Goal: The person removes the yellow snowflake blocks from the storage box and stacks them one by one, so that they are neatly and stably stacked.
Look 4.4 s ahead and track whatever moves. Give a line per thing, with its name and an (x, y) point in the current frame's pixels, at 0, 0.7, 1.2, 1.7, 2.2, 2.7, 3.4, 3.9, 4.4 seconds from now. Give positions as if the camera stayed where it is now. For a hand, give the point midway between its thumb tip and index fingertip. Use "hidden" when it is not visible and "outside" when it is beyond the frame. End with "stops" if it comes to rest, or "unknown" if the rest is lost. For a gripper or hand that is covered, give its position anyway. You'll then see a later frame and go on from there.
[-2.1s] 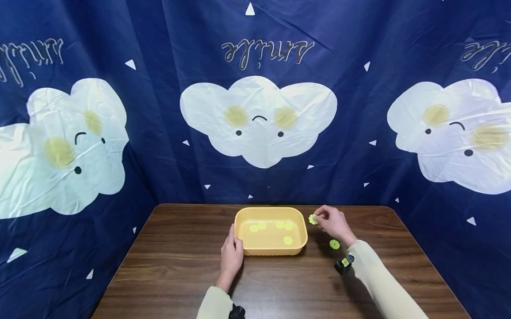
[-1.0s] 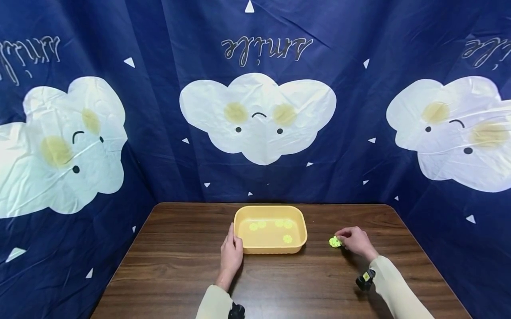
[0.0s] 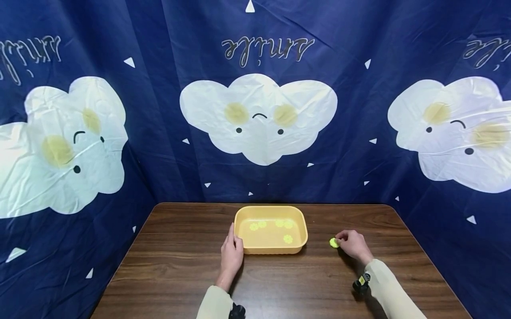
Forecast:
yellow snowflake block: (262, 224) (262, 224) (262, 224) (262, 224) (262, 224) (262, 224) (264, 226) (267, 227) (275, 220)
right hand: (331, 242) (330, 241) (315, 224) (278, 211) (263, 224) (255, 226) (256, 229) (260, 231) (267, 220)

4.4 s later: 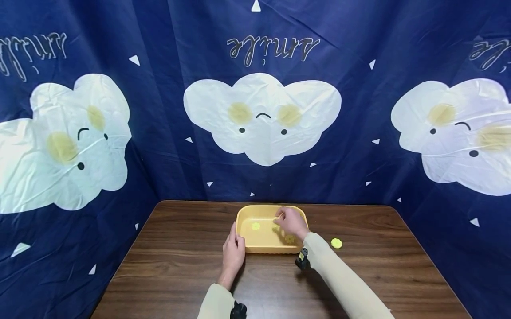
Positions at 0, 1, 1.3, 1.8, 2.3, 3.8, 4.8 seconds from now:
yellow snowflake block: (277, 220) (325, 223) (333, 230) (337, 238) (336, 241) stops
right hand: (269, 220) (319, 221) (328, 228) (331, 237) (331, 239) (330, 244) (309, 220)

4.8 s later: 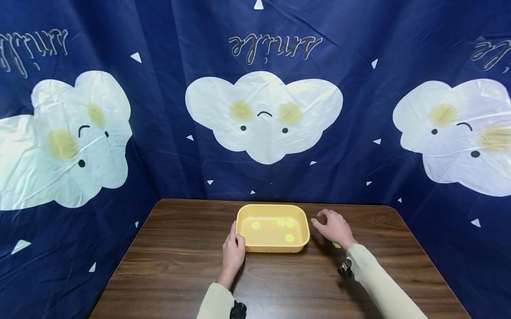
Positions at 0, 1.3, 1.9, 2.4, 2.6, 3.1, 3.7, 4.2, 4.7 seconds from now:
yellow snowflake block: (255, 225) (255, 225) (259, 230) (261, 230) (262, 229) (277, 215) (315, 213) (333, 225) (339, 237)
right hand: (309, 219) (251, 229) (255, 232) (258, 233) (260, 232) (272, 216) (309, 210) (328, 223) (334, 235)

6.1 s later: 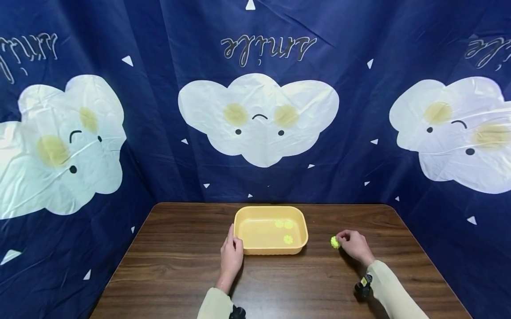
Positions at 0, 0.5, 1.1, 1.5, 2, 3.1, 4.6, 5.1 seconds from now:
yellow snowflake block: (279, 224) (279, 224) (279, 224) (279, 224) (279, 224) (277, 226) (308, 217) (333, 232)
right hand: (333, 240) (332, 237) (327, 222) (293, 207) (273, 219) (273, 231) (302, 214) (327, 229)

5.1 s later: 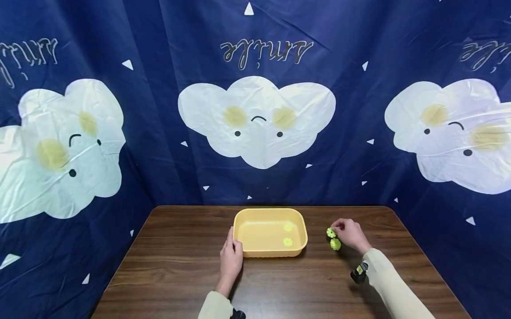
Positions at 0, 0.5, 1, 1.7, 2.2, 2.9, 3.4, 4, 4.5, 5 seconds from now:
yellow snowflake block: (331, 232) (336, 240) stops
right hand: (326, 230) (331, 238) (327, 243) (328, 246) (325, 241) (290, 218) (275, 222) (274, 228) (276, 229) (277, 233)

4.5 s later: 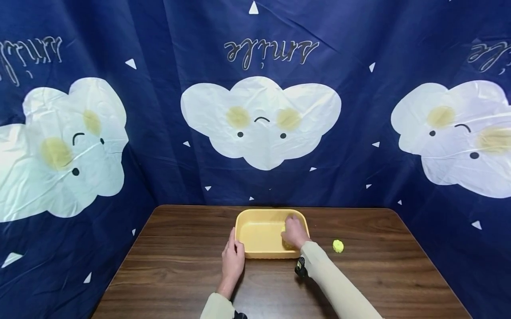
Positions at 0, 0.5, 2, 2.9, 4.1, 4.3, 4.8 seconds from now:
yellow snowflake block: hidden (284, 231) (323, 221) (339, 242) stops
right hand: (279, 230) (279, 234) (318, 220) (335, 241) (322, 230) (305, 224) (278, 234)

